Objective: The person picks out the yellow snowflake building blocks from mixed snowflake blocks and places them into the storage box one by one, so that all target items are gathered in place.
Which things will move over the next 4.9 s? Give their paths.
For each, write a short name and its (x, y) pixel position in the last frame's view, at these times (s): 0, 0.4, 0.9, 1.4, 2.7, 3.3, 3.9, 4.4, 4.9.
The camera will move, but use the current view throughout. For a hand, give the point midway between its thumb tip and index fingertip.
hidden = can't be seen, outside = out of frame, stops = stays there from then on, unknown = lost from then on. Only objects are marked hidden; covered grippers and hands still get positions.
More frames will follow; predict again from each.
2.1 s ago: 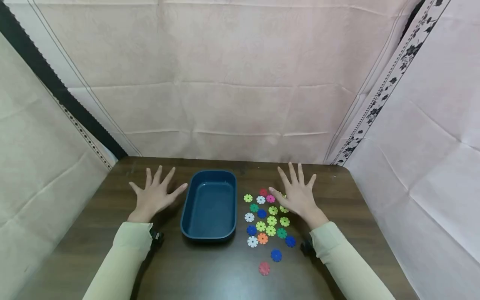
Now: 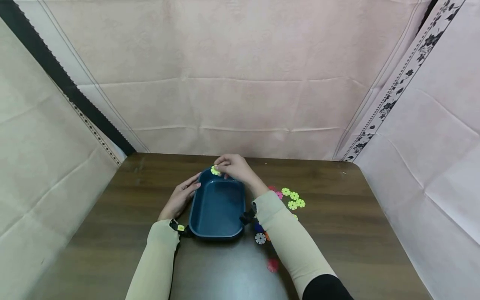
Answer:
yellow snowflake block: (215, 170) (210, 182) (211, 189) stops
yellow snowflake block: (286, 192) (286, 192) (286, 192) hidden (285, 189) (287, 188) (288, 187) (288, 186) (279, 177)
right hand: (213, 167) (208, 179) (208, 178) (242, 166) (285, 190) (286, 189) (288, 186) (289, 184) (279, 175)

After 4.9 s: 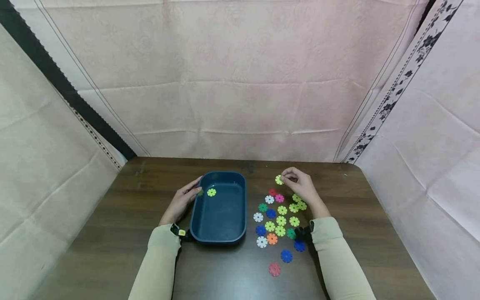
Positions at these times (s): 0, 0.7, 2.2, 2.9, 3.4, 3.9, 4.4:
yellow snowflake block: (279, 179) (224, 191) stops
right hand: (279, 177) (221, 186) (221, 181) (230, 178) (255, 178) (287, 188) (294, 196)

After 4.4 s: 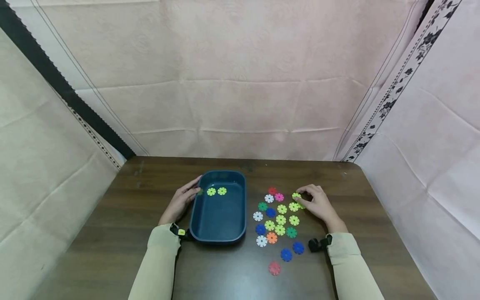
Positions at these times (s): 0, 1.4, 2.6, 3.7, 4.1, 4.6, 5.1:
yellow snowflake block: (296, 197) (299, 194) (245, 185) (232, 191) stops
right hand: (294, 195) (297, 192) (243, 182) (227, 188) (227, 190) (221, 190) (218, 194)

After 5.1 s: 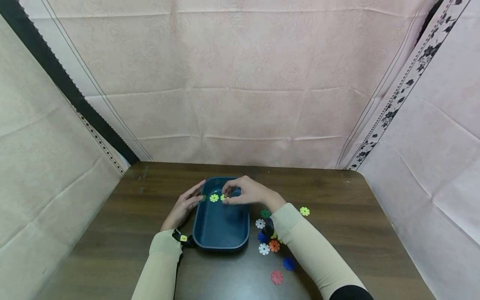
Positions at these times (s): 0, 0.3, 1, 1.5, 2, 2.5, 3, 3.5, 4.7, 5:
right hand: (222, 199) (222, 201) (235, 196) (254, 193) (288, 199) (312, 209) (305, 212) stops

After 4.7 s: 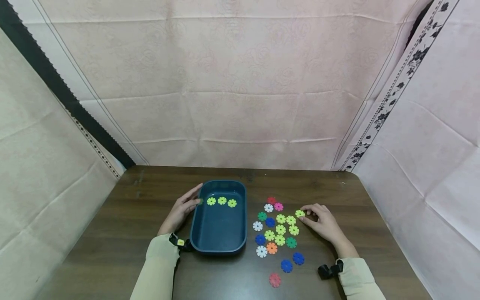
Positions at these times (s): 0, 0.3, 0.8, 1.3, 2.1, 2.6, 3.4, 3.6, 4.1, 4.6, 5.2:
yellow snowflake block: (300, 214) (300, 214) (302, 213) (304, 212) (265, 199) (221, 206) (213, 210) stops
right hand: (299, 214) (299, 214) (300, 214) (303, 212) (265, 198) (220, 203) (212, 207) (211, 208) (208, 207) (211, 201) (217, 201)

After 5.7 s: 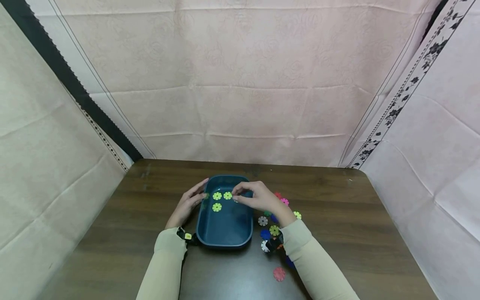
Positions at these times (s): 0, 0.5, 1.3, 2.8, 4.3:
right hand: (232, 197) (243, 199) (294, 201) (286, 215) (288, 207)

